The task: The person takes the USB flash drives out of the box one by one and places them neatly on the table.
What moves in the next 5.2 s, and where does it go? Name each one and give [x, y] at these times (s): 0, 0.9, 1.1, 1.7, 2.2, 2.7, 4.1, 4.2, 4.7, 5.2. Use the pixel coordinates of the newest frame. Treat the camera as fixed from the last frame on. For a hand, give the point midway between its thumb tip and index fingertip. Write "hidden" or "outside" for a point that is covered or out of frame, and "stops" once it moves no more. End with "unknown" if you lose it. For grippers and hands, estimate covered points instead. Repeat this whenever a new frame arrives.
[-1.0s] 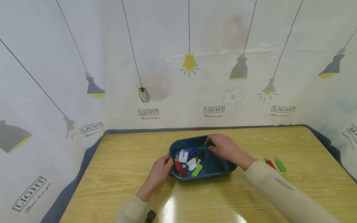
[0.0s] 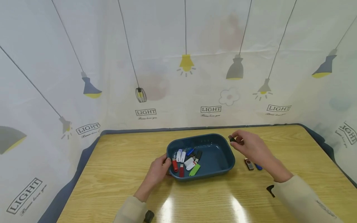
black USB flash drive: [233, 139] [268, 143] [273, 146] [285, 153] [285, 158] [284, 158] [286, 161] stops
right hand: [229, 140] [262, 144] [267, 146] [279, 152] [279, 156] [280, 157] [241, 139] [232, 141] [200, 155] [191, 161]

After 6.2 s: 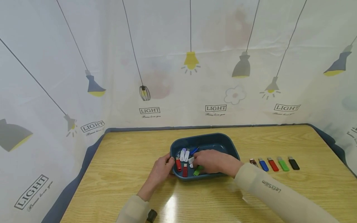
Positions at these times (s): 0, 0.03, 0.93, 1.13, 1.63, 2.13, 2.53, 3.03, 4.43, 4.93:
green USB flash drive: [198, 171] [199, 171] [205, 167] [204, 167] [204, 163] [212, 156] [229, 157] [253, 164] [261, 180] [264, 187]
right hand: [197, 169] [197, 169] [204, 166] [204, 165] [203, 161] [211, 157] [227, 157] [248, 165] [258, 178] [254, 168]

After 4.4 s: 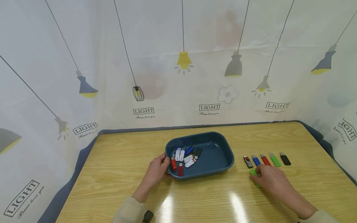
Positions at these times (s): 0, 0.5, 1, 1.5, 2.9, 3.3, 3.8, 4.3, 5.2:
black USB flash drive: [198, 153] [198, 153] [198, 153] [198, 153] [197, 155] [197, 156] [198, 156] [199, 155] [212, 154]
right hand: [251, 175] [248, 166] [230, 153] [206, 153] [198, 156] [196, 155] [196, 156] [198, 156] [209, 156]

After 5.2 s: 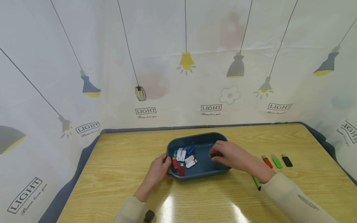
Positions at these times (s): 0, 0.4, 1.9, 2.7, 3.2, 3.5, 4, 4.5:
black USB flash drive: [214, 155] [225, 155] [265, 172] [265, 174] [265, 175] [267, 182] [267, 179] [267, 179]
right hand: [210, 156] [220, 156] [258, 167] [261, 174] [261, 175] [262, 173] [253, 157] [224, 152]

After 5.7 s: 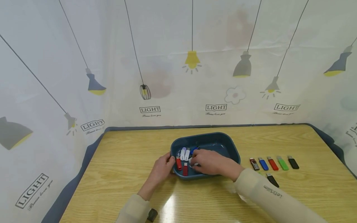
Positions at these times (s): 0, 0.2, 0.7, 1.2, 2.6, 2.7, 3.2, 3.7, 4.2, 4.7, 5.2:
white and red USB flash drive: [195, 165] [195, 165] [203, 166] [203, 167] [204, 160] [205, 160] [214, 154] [237, 151] [254, 157] [269, 162] [281, 170]
right hand: [192, 164] [194, 166] [201, 162] [203, 162] [206, 160] [207, 159] [211, 153] [231, 152] [248, 157] [263, 160] [275, 169]

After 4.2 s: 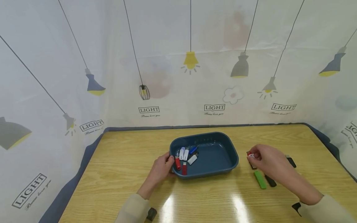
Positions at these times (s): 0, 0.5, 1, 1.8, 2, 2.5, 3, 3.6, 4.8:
white and red USB flash drive: [252, 155] [266, 161] [279, 169] [279, 177] [279, 177] [279, 176] [281, 179] stops
right hand: [246, 156] [261, 159] [272, 168] [273, 173] [273, 173] [273, 172] [270, 161] [234, 150] [197, 155]

